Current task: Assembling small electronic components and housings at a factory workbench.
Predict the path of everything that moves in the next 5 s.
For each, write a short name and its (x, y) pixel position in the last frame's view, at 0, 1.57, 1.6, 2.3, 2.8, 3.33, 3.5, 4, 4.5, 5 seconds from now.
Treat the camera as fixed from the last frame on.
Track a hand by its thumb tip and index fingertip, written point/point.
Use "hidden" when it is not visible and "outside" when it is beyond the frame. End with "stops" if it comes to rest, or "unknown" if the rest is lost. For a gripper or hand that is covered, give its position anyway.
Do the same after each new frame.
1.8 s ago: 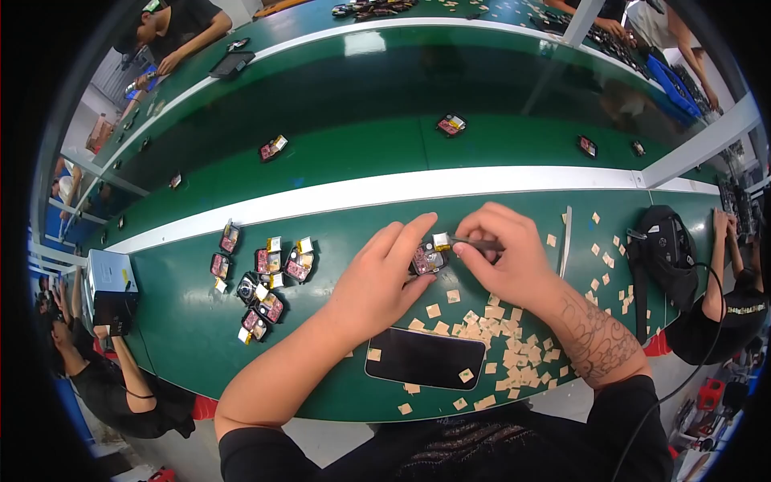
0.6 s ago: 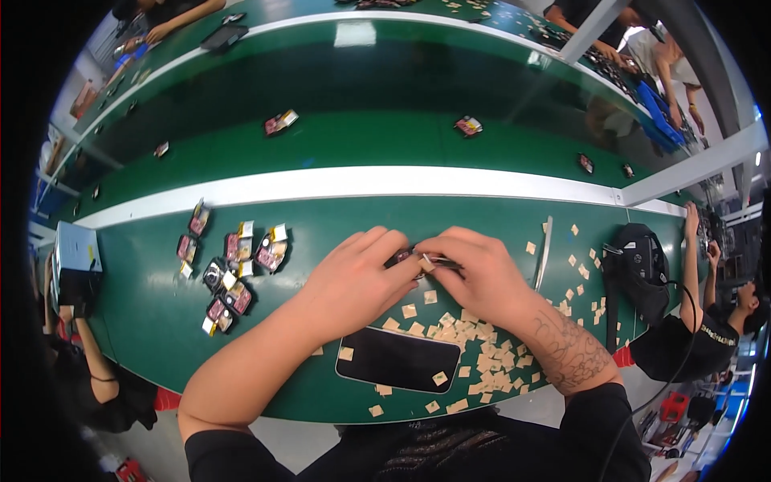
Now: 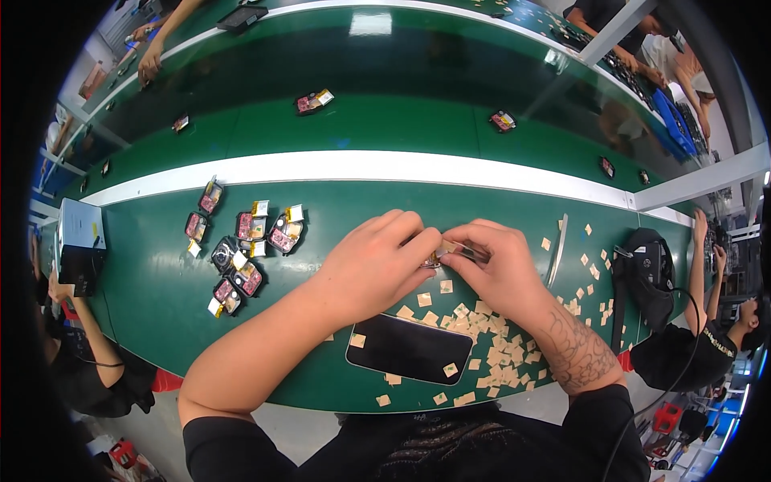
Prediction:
metal tweezers: (467, 251) (460, 237) (461, 236) hidden hidden hidden (450, 251) (455, 253) (477, 247) (456, 248)
black housing with red circuit board and battery: (431, 257) (468, 242) (469, 240) (456, 131) stops
black housing with red circuit board and battery: (313, 102) (313, 102) (313, 102) (371, 98) (445, 228) (413, 240) (415, 251) (417, 254) (416, 249) (412, 255)
left hand: (424, 274)/(431, 245) (424, 246)/(436, 221) (424, 243)/(435, 217) (354, 115)/(365, 76) (398, 248)/(422, 195) (408, 269)/(439, 219) (411, 268)/(433, 220) (413, 269)/(427, 221) (411, 273)/(420, 256) (404, 273)/(415, 259)
right hand: (447, 257)/(444, 241) (435, 241)/(436, 225) (434, 239)/(437, 221) (446, 225)/(440, 222) (446, 250)/(429, 234) (450, 255)/(440, 242) (443, 255)/(442, 243) (446, 262)/(434, 244) (451, 260)/(440, 241) (443, 253)/(431, 235)

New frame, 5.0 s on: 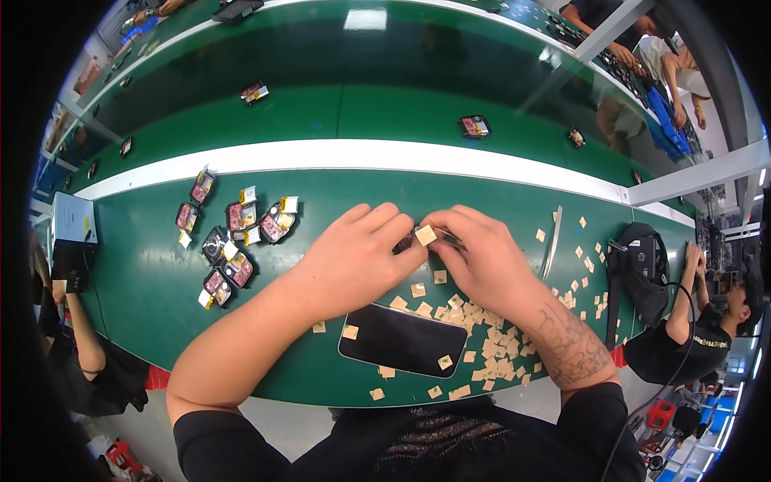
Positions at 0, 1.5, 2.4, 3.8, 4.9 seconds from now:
metal tweezers: (452, 239) (450, 227) (449, 228) (428, 236) (461, 229)
black housing with red circuit board and battery: (410, 240) (410, 236) (495, 127) stops
black housing with red circuit board and battery: (254, 92) (254, 92) (312, 79) (411, 236) (421, 245)
left hand: (398, 264)/(410, 250) (410, 261)/(420, 236) (304, 100)/(314, 66) (403, 254)/(416, 216) (407, 258)/(415, 242)
right hand: (438, 244)/(427, 225) (435, 224)/(435, 208) (428, 223)/(430, 224) (438, 243)/(441, 234) (443, 237)/(432, 219)

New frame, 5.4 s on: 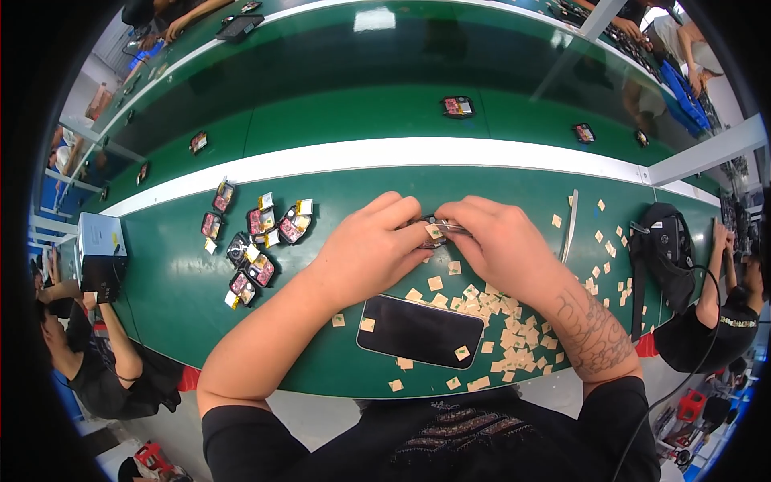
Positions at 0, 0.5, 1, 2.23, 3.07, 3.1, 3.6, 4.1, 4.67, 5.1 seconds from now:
metal tweezers: (452, 225) (469, 225) (465, 225) (470, 220) hidden hidden hidden hidden (463, 235) (469, 229)
black housing with red circuit board and battery: (432, 234) (426, 235) (418, 241) (442, 233) (346, 114) stops
black housing with red circuit board and battery: (295, 223) (295, 223) (295, 223) (295, 223) (295, 223) (299, 219) (423, 229) (438, 229) (426, 233) (426, 226)
left hand: (423, 256)/(428, 237) (424, 256)/(428, 229) (432, 256)/(433, 227) (429, 262)/(434, 240) (294, 208)/(300, 150) (293, 228)/(299, 167) (405, 244)/(435, 189) (421, 250)/(450, 196) (422, 250)/(434, 194) (420, 256)/(428, 233)
right hand: (449, 235)/(442, 221) (447, 236)/(444, 220) (452, 236)/(445, 221) (455, 223)/(449, 207) (459, 211)/(453, 205) (459, 210)/(453, 205) (450, 231)/(438, 216) (468, 250)/(457, 234) (455, 238)/(441, 216) (456, 233)/(444, 216)

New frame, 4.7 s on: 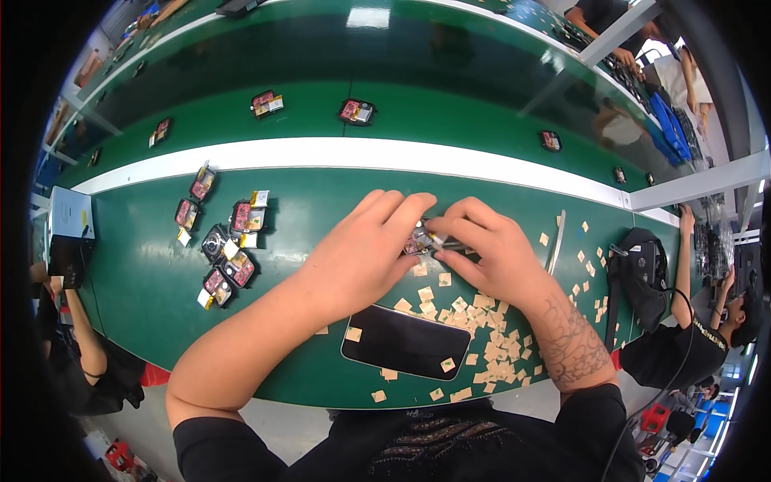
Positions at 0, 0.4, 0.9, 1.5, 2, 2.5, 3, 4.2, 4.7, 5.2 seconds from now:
metal tweezers: (454, 246) (460, 241) (470, 239) (455, 246) (454, 244) (453, 244) (463, 252) hidden (432, 241) (454, 237)
black housing with red circuit board and battery: (419, 241) (421, 233) (423, 236) (422, 241) (425, 247) (427, 250) (425, 245) (465, 109) stops
black housing with red circuit board and battery: (266, 104) (266, 104) (266, 104) (266, 104) (266, 104) (266, 104) (266, 104) (370, 98) (432, 230) (433, 228)
left hand: (411, 258)/(431, 202) (409, 264)/(419, 241) (408, 263)/(422, 246) (411, 265)/(419, 244) (415, 267)/(416, 241) (416, 264)/(415, 237) (413, 267)/(416, 247) (363, 113)/(356, 88) (404, 253)/(400, 218) (408, 262)/(408, 221)

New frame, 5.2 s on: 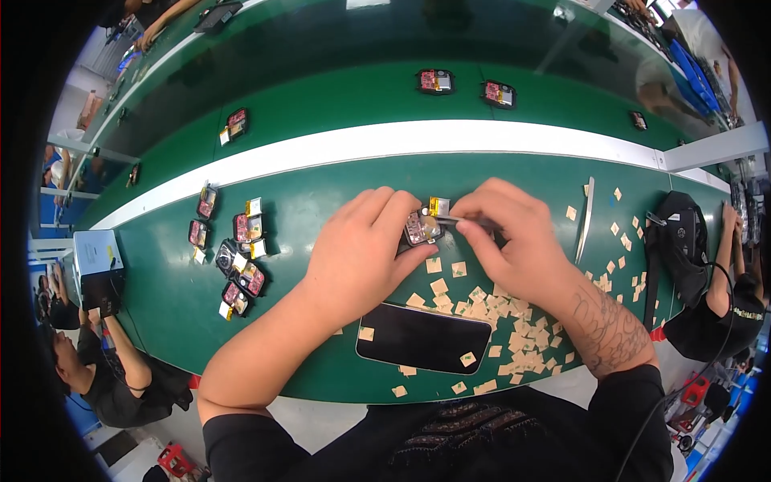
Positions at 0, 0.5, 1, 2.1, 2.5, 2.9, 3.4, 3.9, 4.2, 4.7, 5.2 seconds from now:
metal tweezers: (467, 222) (476, 248) (491, 232) (473, 233) (466, 233) (468, 219) (495, 211) (487, 222) (476, 221) (455, 184) (445, 186)
black housing with red circuit board and battery: (420, 228) (427, 243) (435, 242) (424, 250) (429, 260) (441, 243) (493, 209) (497, 244) (487, 242) (442, 64) (466, 68)
black housing with red circuit board and battery: (235, 124) (235, 124) (235, 124) (235, 124) (235, 124) (235, 124) (235, 124) (235, 124) (235, 124) (309, 102) (380, 90)
left hand: (421, 251)/(414, 210) (417, 261)/(431, 222) (417, 266)/(436, 241) (421, 265)/(427, 243) (420, 266)/(426, 242) (419, 263)/(438, 241) (375, 192)/(375, 150) (425, 248)/(430, 191) (427, 232)/(430, 206) (395, 77)/(390, 66) (364, 109)/(372, 63)
right hand: (461, 233)/(455, 216) (458, 245)/(443, 227) (473, 234)/(454, 216) (457, 243)/(448, 227) (456, 235)/(443, 226) (452, 234)/(445, 203) (459, 208)/(454, 164) (445, 226)/(439, 200) (441, 230)/(438, 199) (464, 192)/(454, 183) (455, 195)/(438, 182)

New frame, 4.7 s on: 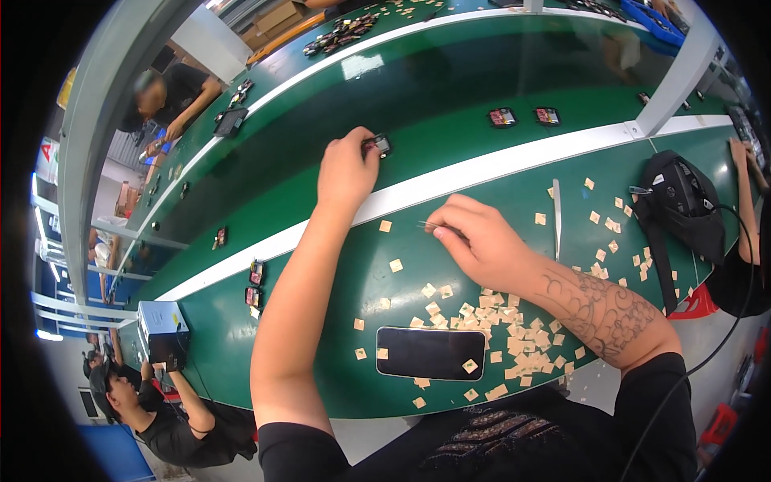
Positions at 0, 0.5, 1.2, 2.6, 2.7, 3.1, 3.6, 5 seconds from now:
metal tweezers: (431, 225) (421, 229) hidden (450, 259) (453, 252) (459, 249) (439, 264) (453, 247)
black housing with red circuit board and battery: (330, 183) (355, 172) (392, 265) (407, 277) (408, 275) (412, 268) (411, 272) (411, 264)
left hand: (377, 151)/(371, 143) (358, 184)/(354, 147) (395, 283)/(399, 248) (416, 293)/(413, 270) (419, 291)/(418, 273) (419, 293)/(417, 274) (424, 288)/(421, 270) (416, 275)/(410, 252)
right hand: (440, 230)/(430, 225) (430, 234)/(416, 227) (433, 284)/(412, 278) (436, 272)/(437, 257) (437, 268)/(437, 254) (446, 263)/(433, 251) (438, 271)/(426, 259) (433, 266)/(428, 252)

